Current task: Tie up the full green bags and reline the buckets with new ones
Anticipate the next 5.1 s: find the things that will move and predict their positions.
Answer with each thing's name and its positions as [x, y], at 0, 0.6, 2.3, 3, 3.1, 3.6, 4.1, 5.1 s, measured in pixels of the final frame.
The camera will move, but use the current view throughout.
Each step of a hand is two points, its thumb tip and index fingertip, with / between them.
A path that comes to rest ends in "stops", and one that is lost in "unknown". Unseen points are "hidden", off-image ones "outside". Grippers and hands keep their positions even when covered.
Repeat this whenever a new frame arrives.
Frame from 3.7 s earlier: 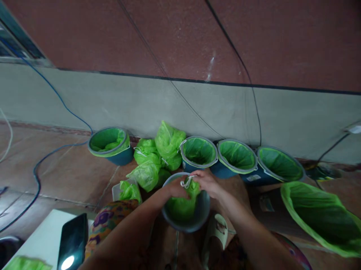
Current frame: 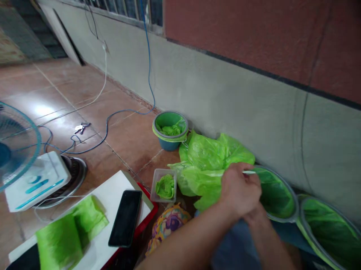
empty green bin liner: [204, 184] outside outside outside outside outside outside outside
left hand: [255, 175]/[252, 167] outside [232, 172]/[246, 183] unknown

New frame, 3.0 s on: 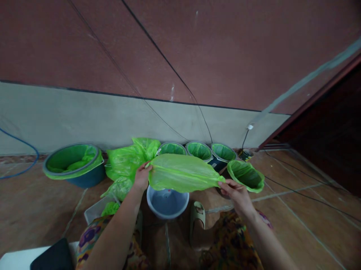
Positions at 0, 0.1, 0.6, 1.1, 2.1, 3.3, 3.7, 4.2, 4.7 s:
empty green bin liner: [183, 173] [183, 172] [178, 166] [190, 165] [203, 171] [189, 184] [195, 188] [229, 178] [231, 179]
right hand: [219, 183]/[222, 186] [223, 183]/[226, 185] [223, 180]/[225, 171] [241, 176]/[243, 174] [248, 177]/[250, 173] [189, 171]/[187, 165] [191, 164]/[191, 165] [272, 149]/[273, 147] [281, 154]/[284, 151]

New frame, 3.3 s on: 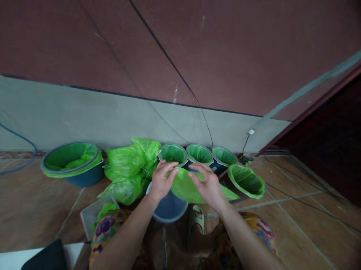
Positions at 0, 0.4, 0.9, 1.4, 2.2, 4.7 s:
empty green bin liner: [192, 187] [197, 192] [233, 183] [234, 184] [216, 189] outside
left hand: [178, 171]/[180, 164] [184, 176]/[185, 162] [175, 178]/[180, 172] [172, 171]/[171, 171] [156, 173]/[160, 166] outside/[65, 267]
right hand: [192, 175]/[190, 168] [195, 168]/[193, 168] [279, 156]/[280, 153] [287, 161]/[290, 159] [268, 162]/[268, 161] [165, 220]/[159, 223]

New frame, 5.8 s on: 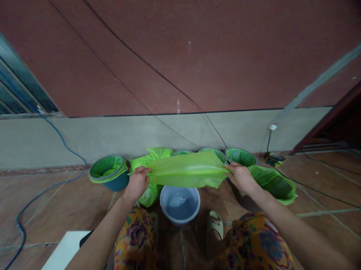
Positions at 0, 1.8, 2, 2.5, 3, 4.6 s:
empty green bin liner: [188, 170] [195, 192] [194, 192] [188, 190] [187, 183] [177, 194]
left hand: [147, 177]/[152, 171] [149, 179]/[153, 178] [145, 176]/[150, 178] [156, 186]/[154, 172] [153, 181]/[151, 180] [170, 192]/[172, 190]
right hand: [227, 172]/[222, 170] [248, 183]/[244, 179] [245, 181]/[239, 181] [226, 187]/[224, 173] [223, 187]/[222, 186] unknown

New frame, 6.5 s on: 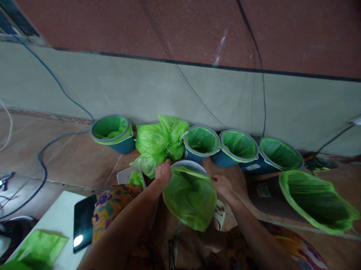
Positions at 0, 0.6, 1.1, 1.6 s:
empty green bin liner: [190, 198] [189, 194] [189, 191] [187, 188]
left hand: [170, 169]/[170, 162] [178, 163]/[179, 165] [173, 162]/[174, 164] [170, 161]/[169, 164]
right hand: [208, 180]/[209, 179] [198, 164]/[196, 165] [194, 161]/[194, 162] [211, 168]/[209, 171]

